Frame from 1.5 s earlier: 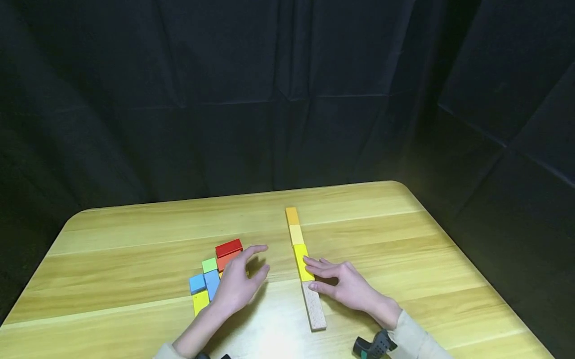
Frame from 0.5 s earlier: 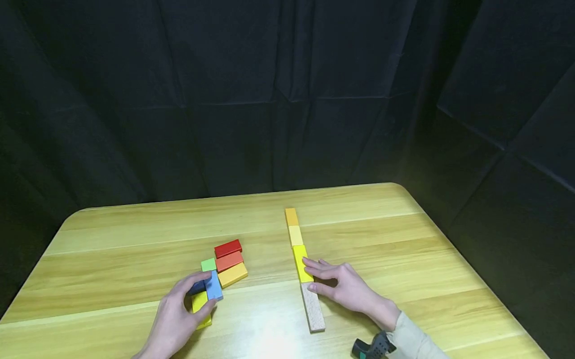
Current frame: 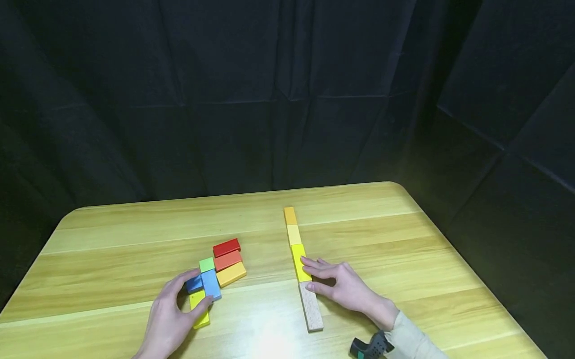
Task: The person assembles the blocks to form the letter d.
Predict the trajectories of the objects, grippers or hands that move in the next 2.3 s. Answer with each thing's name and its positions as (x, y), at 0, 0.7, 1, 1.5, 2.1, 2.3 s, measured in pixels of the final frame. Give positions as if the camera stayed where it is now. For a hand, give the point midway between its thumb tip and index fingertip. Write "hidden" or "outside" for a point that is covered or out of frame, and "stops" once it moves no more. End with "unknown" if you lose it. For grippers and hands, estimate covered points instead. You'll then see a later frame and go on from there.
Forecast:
yellow rectangular block: (199, 305) (195, 308) (192, 308) (190, 307) (187, 304) (188, 302)
left hand: (222, 280) (214, 295) (211, 298) (208, 298) stops

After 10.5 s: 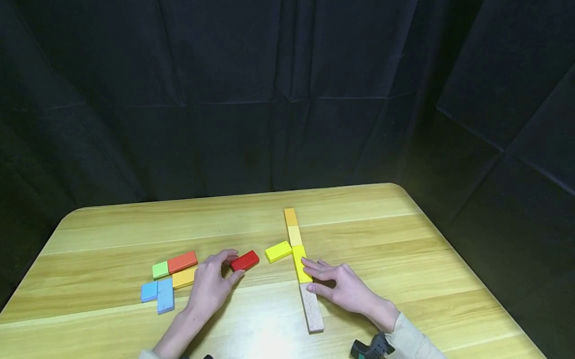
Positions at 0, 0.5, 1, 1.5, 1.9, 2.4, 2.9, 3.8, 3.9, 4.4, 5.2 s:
dark red rectangular block: (244, 261) (253, 266) stops
left hand: (254, 259) (263, 264) (263, 264) (264, 265) (264, 264) (263, 263) (257, 264) (216, 252) (209, 250) (194, 250) (194, 252)

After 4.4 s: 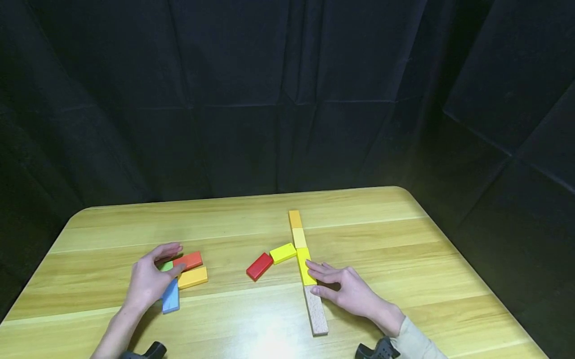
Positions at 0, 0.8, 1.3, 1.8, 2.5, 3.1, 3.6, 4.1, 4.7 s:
coral red rectangular block: (187, 260) (186, 258) (186, 250) (210, 256) (228, 276) (236, 286) (242, 293) (245, 295) (247, 294)
left hand: (199, 250) (198, 252) (197, 246) (220, 253) (239, 273) (247, 282) (257, 289) stops

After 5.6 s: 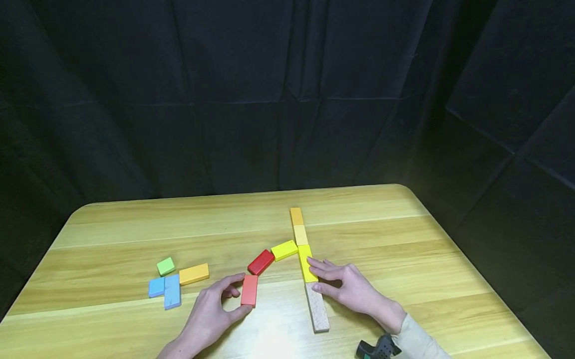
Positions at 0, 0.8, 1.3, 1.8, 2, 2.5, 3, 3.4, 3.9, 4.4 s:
orange rectangular block: (194, 274) (194, 274) (194, 274) (194, 274) (194, 274) (194, 274) (194, 274) (195, 271) (200, 274) (208, 279)
left hand: (262, 287) (262, 286) (263, 287) (261, 285) (256, 280) (234, 264) (217, 261) (217, 261) (222, 263) (231, 268)

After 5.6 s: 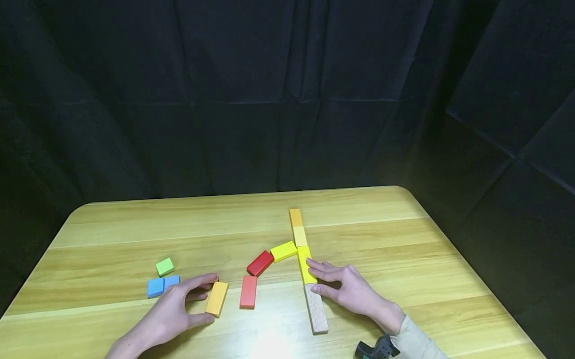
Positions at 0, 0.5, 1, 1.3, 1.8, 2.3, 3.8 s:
orange rectangular block: (217, 299) (219, 300) (226, 307) (232, 317) (242, 330) (244, 332) (251, 326)
left hand: (232, 290) (234, 292) (241, 300) (248, 310) (257, 322) (260, 324) (261, 319)

